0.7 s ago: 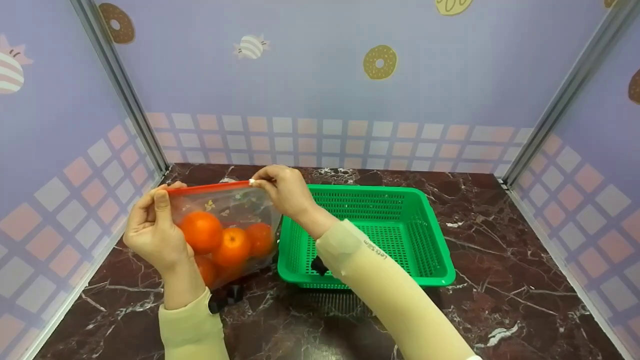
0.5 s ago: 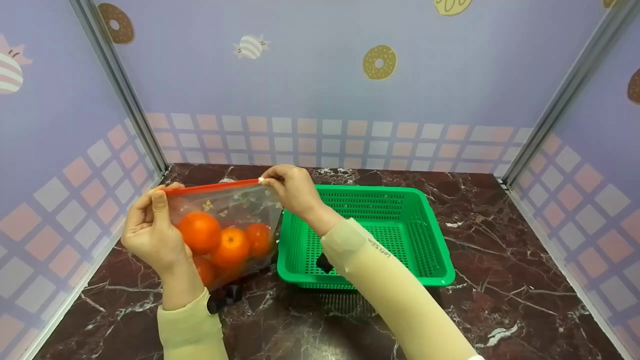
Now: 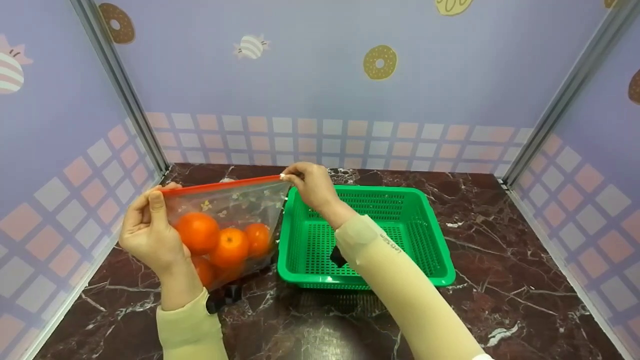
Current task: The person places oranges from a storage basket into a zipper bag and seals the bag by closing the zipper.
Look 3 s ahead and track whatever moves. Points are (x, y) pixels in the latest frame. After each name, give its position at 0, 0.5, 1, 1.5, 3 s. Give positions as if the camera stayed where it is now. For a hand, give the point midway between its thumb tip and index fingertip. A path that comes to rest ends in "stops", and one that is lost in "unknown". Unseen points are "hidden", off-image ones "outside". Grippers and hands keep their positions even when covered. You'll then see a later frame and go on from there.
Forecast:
clear zipper bag of oranges with red seal: (224, 232) (224, 232) (230, 231) (236, 250) hidden
left hand: (157, 184) (155, 184) (174, 181) (212, 208) unknown
right hand: (279, 174) (285, 170) (260, 182) (250, 186) unknown

